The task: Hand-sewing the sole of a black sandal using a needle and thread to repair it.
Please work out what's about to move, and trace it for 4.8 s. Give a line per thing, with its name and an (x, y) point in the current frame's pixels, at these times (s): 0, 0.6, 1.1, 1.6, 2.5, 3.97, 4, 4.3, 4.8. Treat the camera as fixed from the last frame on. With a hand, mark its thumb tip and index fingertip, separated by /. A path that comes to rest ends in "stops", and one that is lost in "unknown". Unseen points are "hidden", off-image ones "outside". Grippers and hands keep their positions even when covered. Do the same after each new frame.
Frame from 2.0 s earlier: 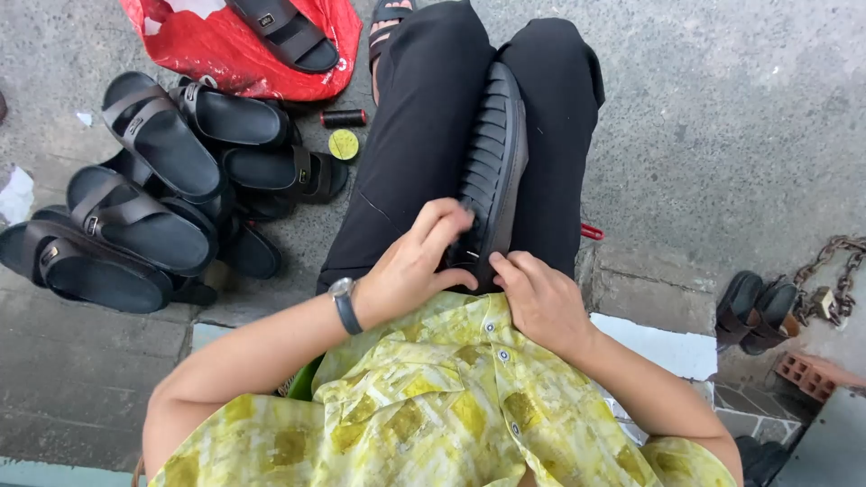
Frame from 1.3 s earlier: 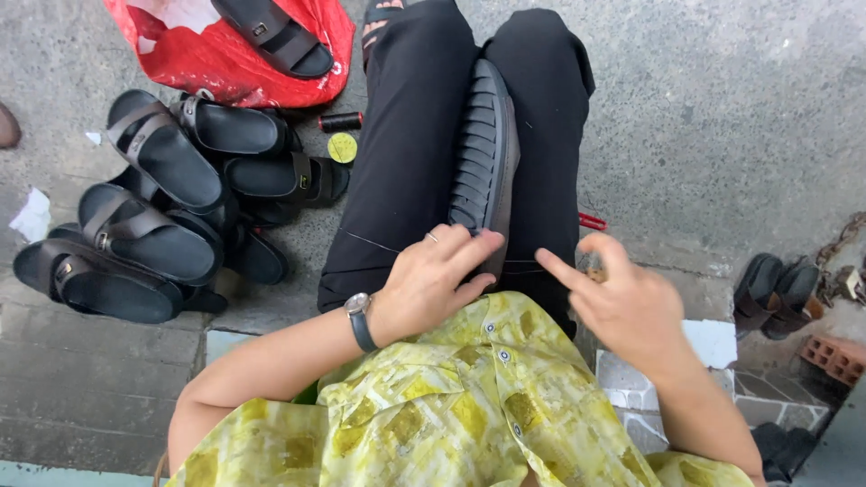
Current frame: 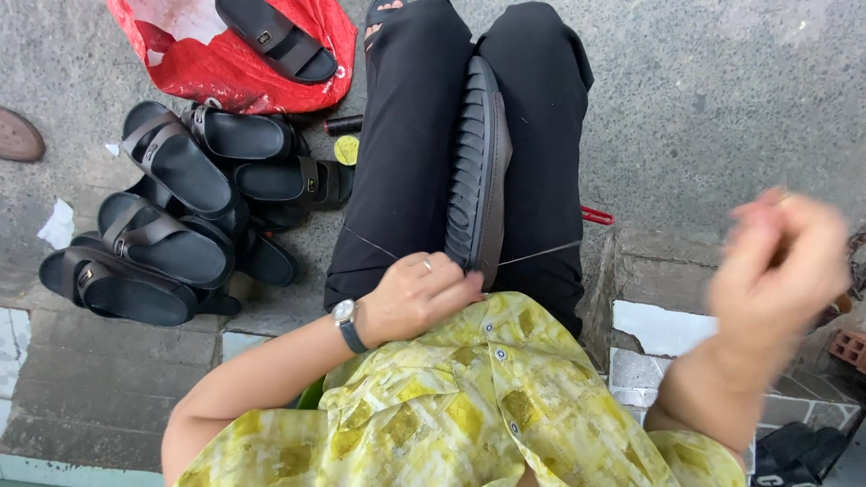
black sandal with ribbed sole: (479, 169) (483, 181) (485, 174) (482, 182) (488, 180) (489, 189) (489, 189) (489, 189) (495, 174)
wooden-handled sewing awl: (777, 203) (529, 295) (532, 270) (503, 273) (533, 286) (535, 301) (533, 297) (542, 267) (508, 263)
thin sewing thread: (539, 253) (470, 241) (394, 188) (393, 210) (390, 255) (484, 254) (480, 253) (444, 242) (380, 223)
left hand: (479, 295)/(480, 279) (440, 130)/(470, 173) (475, 285)/(477, 191) (482, 298)/(459, 242) (496, 292)/(490, 300) (436, 136)/(460, 190) (430, 135)/(453, 194) (470, 274)/(478, 173) (482, 292)/(484, 180)
right hand: (771, 211)/(770, 207) (510, 288)/(501, 286) (530, 277)/(500, 250) (500, 281)/(501, 263) (540, 294)/(528, 280) (520, 294)/(507, 283) (522, 296)/(508, 282) (539, 273)/(505, 247) (519, 267)/(499, 245)

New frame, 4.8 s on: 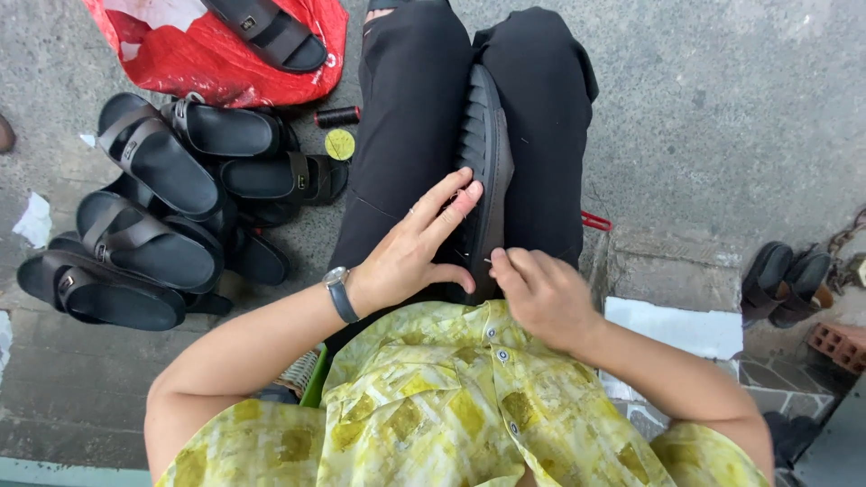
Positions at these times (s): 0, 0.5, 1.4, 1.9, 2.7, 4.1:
black sandal with ribbed sole: (489, 176) (483, 189) (479, 189) (475, 179) (495, 184) (488, 194)
wooden-handled sewing awl: (501, 265) (510, 274) (505, 273) (564, 288) (548, 307) (505, 268)
thin sewing thread: (379, 210) (379, 210) (360, 269) (374, 254) (564, 260) hidden
left hand: (475, 294)/(478, 182) (482, 298)/(473, 228) (458, 267)/(455, 248) (495, 269)/(503, 265) (475, 267)/(482, 286) (476, 280)/(461, 248)
right hand: (511, 269)/(492, 247) (520, 285)/(499, 263) (498, 283)/(499, 257) (555, 296)/(519, 278) (529, 296)/(516, 286) (498, 277)/(504, 259)

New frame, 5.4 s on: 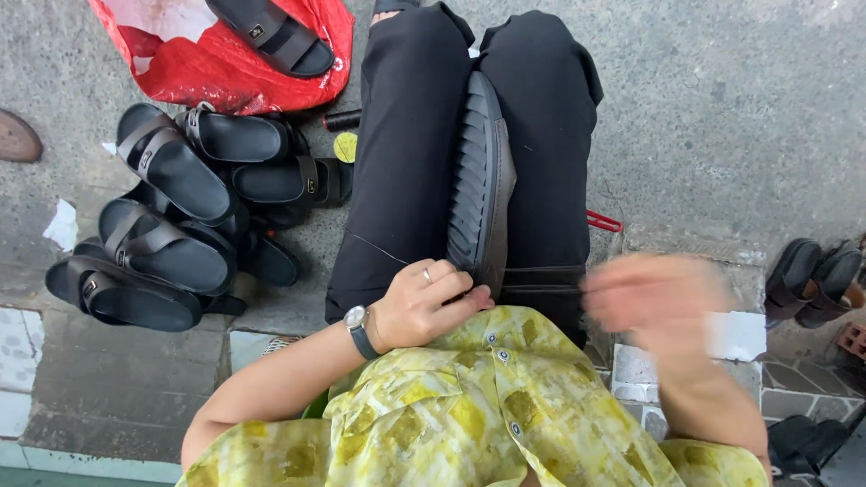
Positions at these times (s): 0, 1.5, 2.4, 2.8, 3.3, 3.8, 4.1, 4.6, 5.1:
black sandal with ribbed sole: (480, 189) (488, 190) (479, 194) (485, 195) (491, 204) (491, 204) (496, 200) (492, 194) (483, 197)
wooden-handled sewing awl: hidden (514, 264) (587, 289) (578, 301) (567, 316) (548, 272) (540, 264) (515, 264) (586, 279)
thin sewing thread: (539, 277) (380, 214) (381, 256) (542, 286) (488, 253) (441, 225) (387, 186) (378, 242) (387, 250)
left hand: (496, 285)/(479, 298) (482, 290)/(478, 187) (500, 272)/(509, 269) (488, 298)/(488, 292) (471, 246)/(502, 248) (395, 139)/(408, 99) (486, 283)/(487, 186) (473, 301)/(476, 298) (503, 269)/(520, 248)
right hand: (648, 280)/(605, 277) (528, 276)/(497, 249) (579, 299)/(541, 281) (623, 348)/(629, 325) (539, 310)/(530, 300) (545, 279)/(518, 257) (543, 270)/(510, 245) (515, 269)/(514, 250) (591, 293)/(554, 265)

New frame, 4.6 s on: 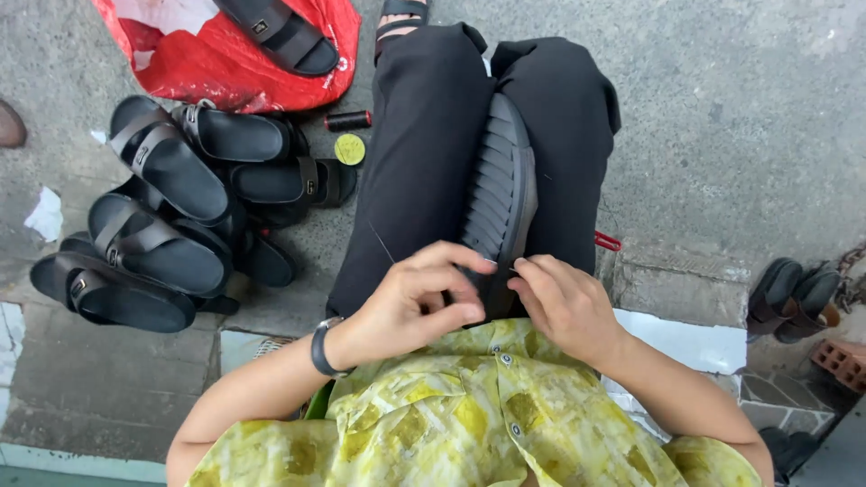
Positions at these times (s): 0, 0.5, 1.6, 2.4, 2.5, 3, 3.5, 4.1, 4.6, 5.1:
wooden-handled sewing awl: (517, 272) (586, 290) (569, 297) (603, 255) (607, 263) (557, 261) (527, 253) (552, 263) (530, 259) (606, 277)
thin sewing thread: (384, 246) (391, 254) (503, 247) (434, 202) (427, 207) (394, 229) (394, 229) (394, 229) (389, 257) (398, 247)
left hand: (478, 309)/(481, 306) (509, 278)/(526, 257) (485, 117)/(503, 182) (360, 151)/(339, 105) (426, 204)/(415, 150) (515, 281)/(499, 194) (502, 277)/(500, 193) (506, 287)/(505, 206) (486, 297)/(500, 298) (515, 262)/(543, 245)
right hand: (516, 277)/(517, 258) (591, 304)/(555, 275) (540, 289)/(531, 286) (576, 257)/(586, 222) (592, 260)/(593, 235) (557, 273)/(523, 246) (531, 262)/(514, 238) (551, 271)/(518, 248) (527, 268)/(532, 250) (606, 294)/(569, 267)

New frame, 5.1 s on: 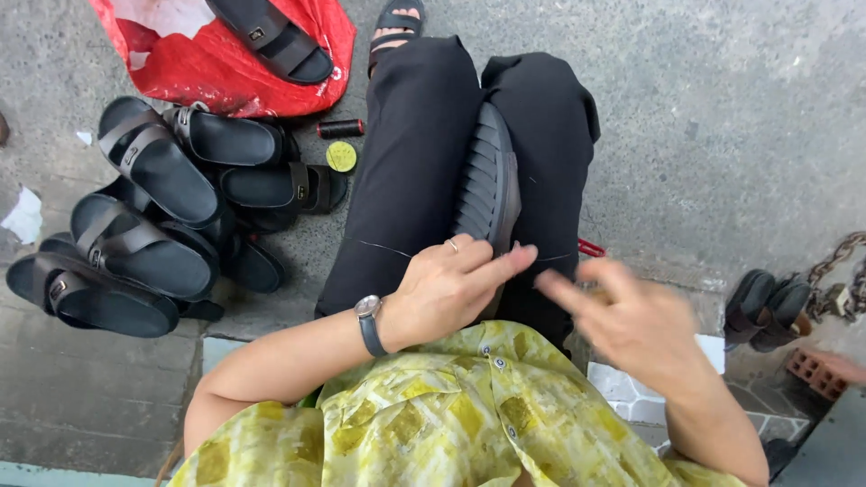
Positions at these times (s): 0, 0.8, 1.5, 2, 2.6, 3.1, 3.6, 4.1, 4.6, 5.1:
black sandal with ribbed sole: (487, 210) (517, 206) (506, 213) (501, 221) (497, 212) (503, 211) (494, 205) (505, 220) stops
wooden-handled sewing awl: (587, 287) (561, 309) (549, 269) (513, 266) (550, 281) (584, 285) (694, 300) (567, 317) (552, 274) (551, 270)
thin sewing thread: (387, 249) (511, 278) (397, 200) (397, 200) (396, 223) (395, 242) (543, 268) (513, 287) (453, 196) (404, 208)
left hand: (502, 267)/(529, 252) (491, 247)/(513, 267) (486, 278)/(504, 184) (490, 293)/(488, 193) (496, 267)/(486, 259) (529, 272)/(533, 273) (489, 282)/(473, 293) (491, 275)/(502, 284) (437, 119)/(425, 117) (493, 283)/(507, 200)
right hand: (587, 304)/(553, 276) (540, 294)/(528, 286) (543, 276)/(515, 246) (511, 273)/(508, 254) (551, 292)/(526, 259) (586, 311)/(551, 280) (709, 289)/(694, 291) (541, 306)/(531, 297) (546, 284)/(529, 256) (549, 271)/(516, 242)

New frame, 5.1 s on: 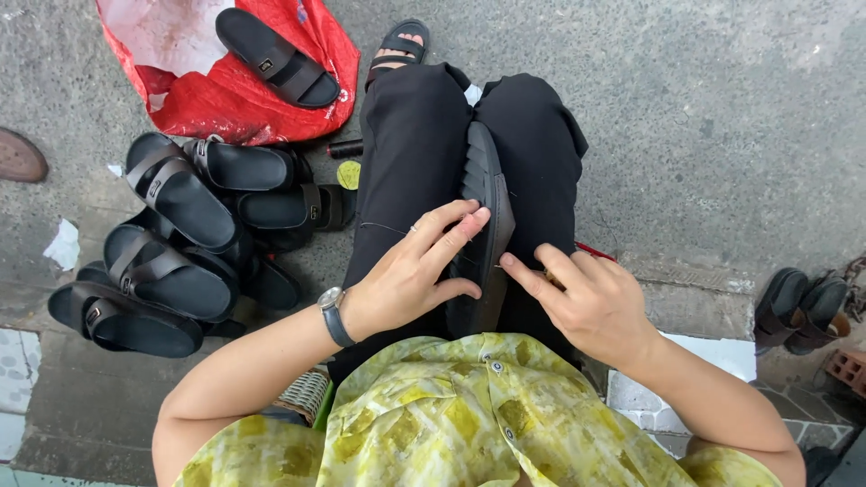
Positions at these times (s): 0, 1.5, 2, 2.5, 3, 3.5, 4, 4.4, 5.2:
wooden-handled sewing awl: (541, 275) (555, 313) (564, 314) (549, 265) (499, 267) (508, 270) (531, 282) (694, 285) (550, 263)
thin sewing thread: (386, 227) (519, 305) (482, 266) (446, 226) (390, 201) (368, 257) (390, 252) (550, 268) hidden
left hand: (483, 293)/(485, 210) (496, 292)/(489, 300) (455, 250)/(489, 265) (427, 202)/(438, 150) (487, 286)/(483, 214) (473, 281)/(475, 265) (498, 282)/(507, 285) (485, 297)/(487, 258) (441, 202)/(454, 159)
right hand: (541, 275)/(502, 249) (587, 311)/(581, 301) (536, 302)/(523, 295) (549, 273)/(509, 250) (517, 272)/(496, 251) (510, 283)/(512, 261) (550, 289)/(527, 275) (730, 274)/(749, 235) (555, 269)/(513, 247)

